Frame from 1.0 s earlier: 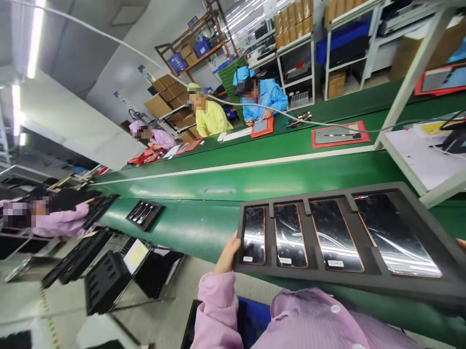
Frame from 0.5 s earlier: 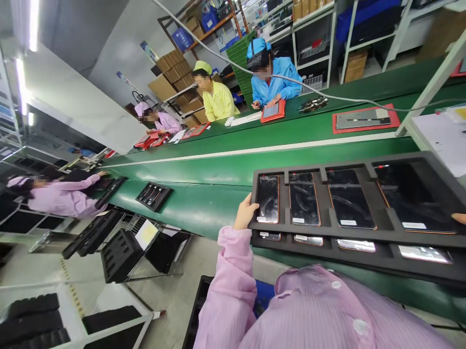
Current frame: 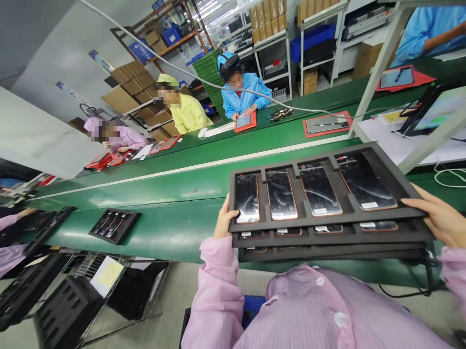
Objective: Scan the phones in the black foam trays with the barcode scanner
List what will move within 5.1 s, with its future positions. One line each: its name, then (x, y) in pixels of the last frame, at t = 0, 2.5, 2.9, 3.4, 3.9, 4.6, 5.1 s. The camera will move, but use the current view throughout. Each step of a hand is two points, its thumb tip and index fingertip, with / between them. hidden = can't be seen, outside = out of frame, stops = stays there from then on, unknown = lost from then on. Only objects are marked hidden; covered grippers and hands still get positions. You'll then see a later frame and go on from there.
stack of black foam trays with phones: (320, 204) (309, 199) (307, 204) (304, 202) (296, 201) stops
black barcode scanner: hidden outside (401, 190) (358, 196) (342, 200) (288, 209) (257, 212)
left hand: (237, 212)/(233, 192) (240, 194)/(243, 193) (243, 195)/(242, 191) (242, 195)/(243, 188) (242, 195)/(244, 185) stops

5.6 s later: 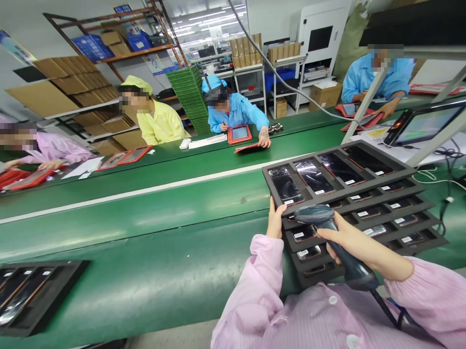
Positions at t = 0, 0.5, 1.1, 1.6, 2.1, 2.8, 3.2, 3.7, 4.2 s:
stack of black foam trays with phones: (346, 204) (340, 206) (337, 205) (337, 206) (337, 207) (335, 206) (335, 205) (344, 203) (346, 200)
black barcode scanner: (335, 240) (387, 228) (420, 216) (428, 216) (461, 205) outside (450, 236) (440, 243) (397, 253)
left hand: (286, 205)/(275, 194) (284, 205)/(274, 194) (282, 205)/(274, 194) (281, 204)/(276, 199) (281, 205)/(276, 204) (279, 205)/(275, 205) (283, 205)/(277, 203) (283, 204)/(278, 201) (285, 205)/(278, 194)
right hand: (313, 229)/(317, 220) (363, 215)/(370, 209) (393, 204)/(400, 198) (403, 205)/(402, 200) (429, 192)/(436, 187) (448, 210)/(448, 206) (423, 223)/(414, 218) (409, 231)/(401, 224) (370, 239)/(370, 230)

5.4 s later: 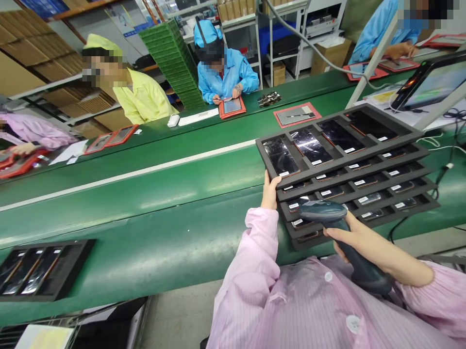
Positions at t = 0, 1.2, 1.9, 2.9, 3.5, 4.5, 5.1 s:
stack of black foam trays with phones: (344, 167) (339, 168) (339, 170) (342, 166) (331, 175) (328, 175) (333, 172)
black barcode scanner: (344, 240) (352, 251) (394, 242) (444, 219) outside outside (434, 240)
left hand: (280, 177)/(272, 166) (280, 177)/(273, 165) (280, 177)/(274, 167) (279, 176)/(273, 176) stops
right hand: (323, 228)/(322, 216) (331, 238)/(331, 224) (369, 232)/(363, 213) (420, 210)/(407, 198) (462, 196)/(451, 189) (463, 217)/(442, 202) (420, 230)/(398, 208)

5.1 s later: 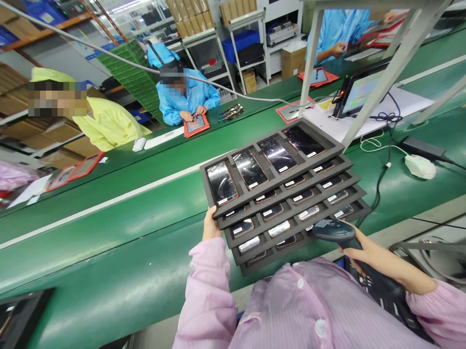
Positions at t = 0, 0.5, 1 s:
black barcode scanner: (357, 254) (317, 278) (288, 297)
left hand: (217, 205)/(218, 203) (219, 205)/(219, 197) (220, 205)/(220, 194)
right hand: (341, 248)/(335, 220) (301, 271)/(305, 238) (271, 295)/(279, 254)

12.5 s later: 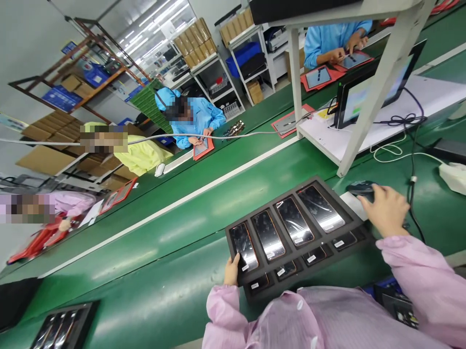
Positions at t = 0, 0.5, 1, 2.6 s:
black barcode scanner: (371, 197) (400, 223) (375, 252) (298, 295)
right hand: (357, 192)/(369, 188) (379, 217)/(383, 217) (357, 246)/(359, 238) (284, 288)/(288, 277)

